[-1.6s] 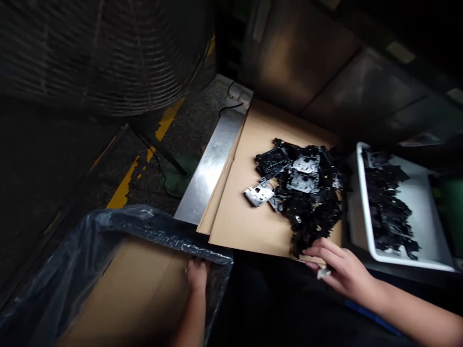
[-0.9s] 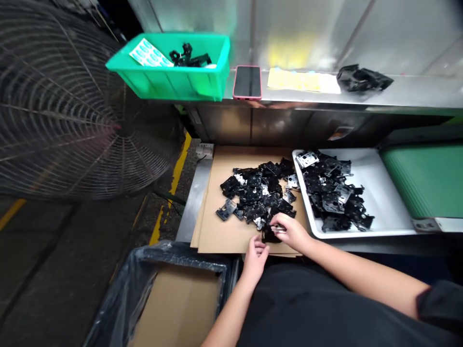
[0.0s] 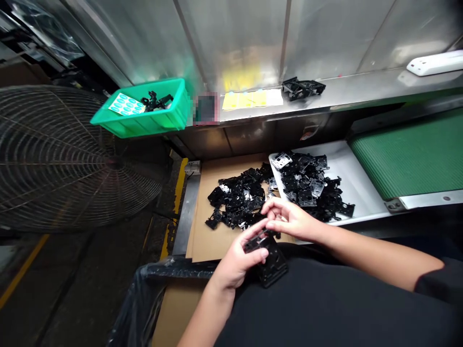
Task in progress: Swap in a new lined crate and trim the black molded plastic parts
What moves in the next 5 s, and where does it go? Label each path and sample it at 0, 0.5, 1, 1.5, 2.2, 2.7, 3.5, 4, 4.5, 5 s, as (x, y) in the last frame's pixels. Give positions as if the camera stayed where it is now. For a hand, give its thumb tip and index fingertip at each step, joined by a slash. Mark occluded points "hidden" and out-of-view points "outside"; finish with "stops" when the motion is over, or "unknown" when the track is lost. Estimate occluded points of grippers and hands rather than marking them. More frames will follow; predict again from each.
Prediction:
black molded plastic part: (266, 258) (256, 228) (249, 233) (244, 238) (241, 243) (244, 245) (248, 244) (247, 254) (251, 228) (253, 228)
small metal trimming knife: (272, 239) (286, 247) (279, 223) (260, 244) (257, 238) (261, 239) (285, 245) (286, 231) (286, 226) (288, 224)
left hand: (267, 250)/(265, 222) (272, 249)/(238, 211) (257, 246)/(223, 217) (253, 251)/(220, 222) (255, 255)/(219, 228) (258, 262)/(225, 229) (263, 274)/(224, 221) (260, 285)/(212, 234) (239, 240)/(238, 218) (241, 241)/(239, 217)
right hand: (266, 226)/(264, 218) (267, 209)/(272, 216) (264, 235)/(274, 235) (267, 242)/(267, 242) (261, 248)/(269, 244) (265, 254)/(277, 253) (269, 272)/(266, 247) (268, 253)/(255, 223) (264, 245)/(264, 232) (264, 243)/(264, 229)

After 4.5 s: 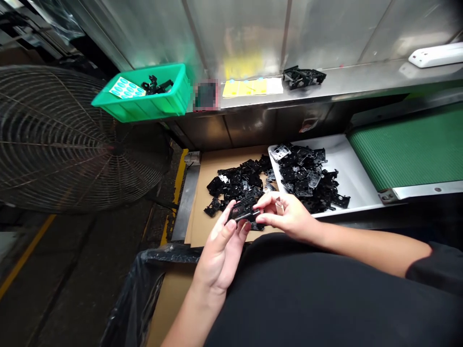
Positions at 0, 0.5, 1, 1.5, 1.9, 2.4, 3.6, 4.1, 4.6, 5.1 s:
black molded plastic part: (246, 208) (248, 208) (240, 228) (236, 236) (235, 239) (231, 241) (212, 259) (203, 265) (191, 265) (176, 269)
small metal trimming knife: (279, 206) (281, 204) (286, 229) (289, 231) (289, 229) (286, 230) (272, 245) (257, 255) (242, 257) (230, 260)
left hand: (235, 218)/(235, 201) (236, 219)/(235, 200) (248, 257)/(221, 219) (250, 277)/(229, 252) (258, 284)/(196, 232) (254, 286)/(197, 231) (236, 305)/(178, 247) (211, 318)/(175, 245) (192, 315)/(168, 242) (196, 305)/(126, 267)
right hand: (257, 222)/(258, 212) (258, 221)/(259, 209) (266, 242)/(258, 228) (268, 249)/(257, 233) (269, 252)/(258, 234) (267, 256)/(258, 237) (249, 275)/(243, 254) (234, 288)/(229, 262) (220, 282)/(218, 261) (209, 280)/(204, 265)

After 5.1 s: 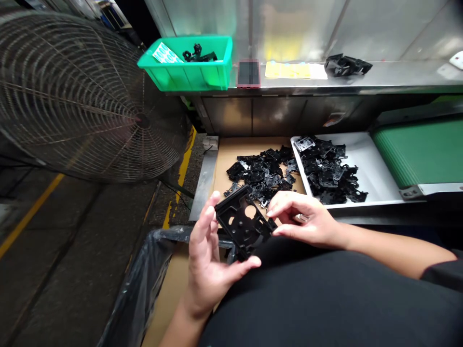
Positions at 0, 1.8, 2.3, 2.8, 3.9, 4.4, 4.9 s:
black molded plastic part: (243, 224) (191, 267) hidden hidden (194, 263) hidden hidden
small metal trimming knife: (300, 218) (243, 247) (260, 242) (263, 239) (252, 241) (256, 243) (271, 227)
left hand: (258, 261)/(210, 211) (199, 263)/(189, 263) unknown
right hand: (275, 236)/(271, 221) (236, 257)/(233, 254) (253, 247)/(254, 249) (254, 241)/(257, 246) (240, 246)/(246, 252) (247, 245)/(251, 252) (264, 229)/(266, 232)

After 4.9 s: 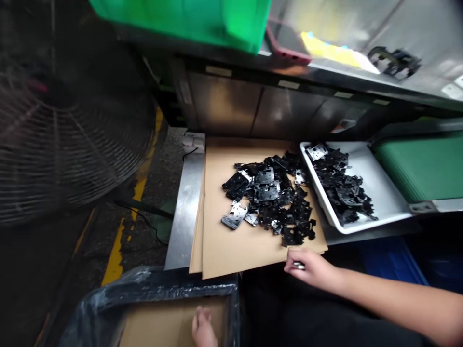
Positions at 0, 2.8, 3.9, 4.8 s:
black molded plastic part: (292, 236) (293, 231) (403, 206) (431, 263)
small metal trimming knife: (299, 266) hidden hidden (445, 218)
left hand: (202, 307)/(211, 312) (300, 334)/outside outside/(398, 192) (439, 228)/(434, 232)
right hand: (289, 270)/(292, 273) (302, 238)/(299, 220) unknown

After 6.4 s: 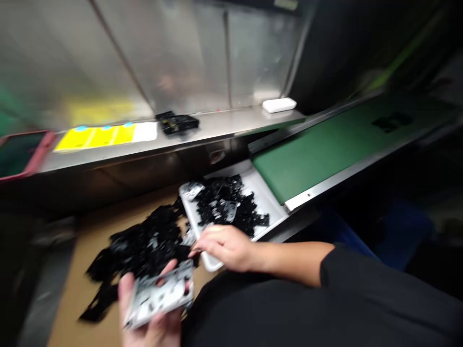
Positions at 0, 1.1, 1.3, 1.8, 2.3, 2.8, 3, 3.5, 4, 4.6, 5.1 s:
black molded plastic part: (161, 296) (171, 309) (174, 307) (178, 295) (177, 303) (166, 308) (170, 295) (168, 289) (141, 323) outside outside
small metal trimming knife: hidden (195, 281) (202, 278) (218, 270) (220, 264) (222, 280) (218, 271) (215, 280) (204, 288) (157, 343) outside
left hand: (161, 307)/(126, 284) (201, 309)/(146, 294) (201, 309)/(150, 290) (179, 318)/(141, 280) (200, 328)/(146, 283) (191, 328)/(134, 290) (176, 316)/(155, 282) (177, 320)/(148, 274) outside/(115, 341) outside outside
right hand: (190, 259)/(189, 265) (198, 302)/(203, 295) (200, 304)/(204, 297) (204, 303)/(196, 275) (200, 304)/(202, 278) (201, 317)/(189, 290) (193, 305)/(193, 285) (193, 311)/(185, 291) (178, 326)/(166, 305) outside outside

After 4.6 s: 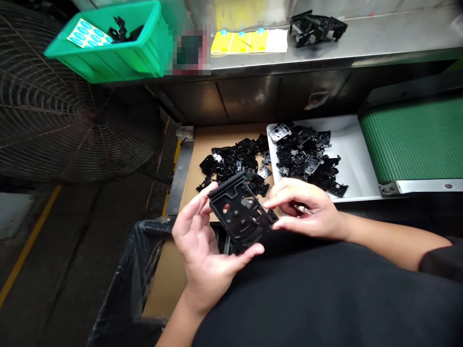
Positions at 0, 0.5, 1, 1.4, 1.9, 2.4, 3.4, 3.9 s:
black molded plastic part: (242, 212) (214, 228) (208, 223) (204, 219) (202, 217) (201, 235) (172, 254) (133, 279)
small metal trimming knife: (302, 209) (272, 221) (234, 219) (221, 212) (222, 212) (260, 222) (234, 228) (192, 245)
left hand: (263, 249)/(200, 204) (236, 259)/(199, 243) (231, 246)/(172, 215) (222, 236)/(178, 212) (226, 239)/(173, 210) (227, 269)/(158, 217) (197, 293)/(140, 229) (167, 314)/(77, 271)
right hand: (273, 228)/(265, 210) (246, 242)/(238, 226) (216, 241)/(204, 185) (208, 238)/(191, 191) (204, 233)/(189, 187) (236, 244)/(226, 228) (207, 274)/(200, 249) (175, 288)/(159, 269)

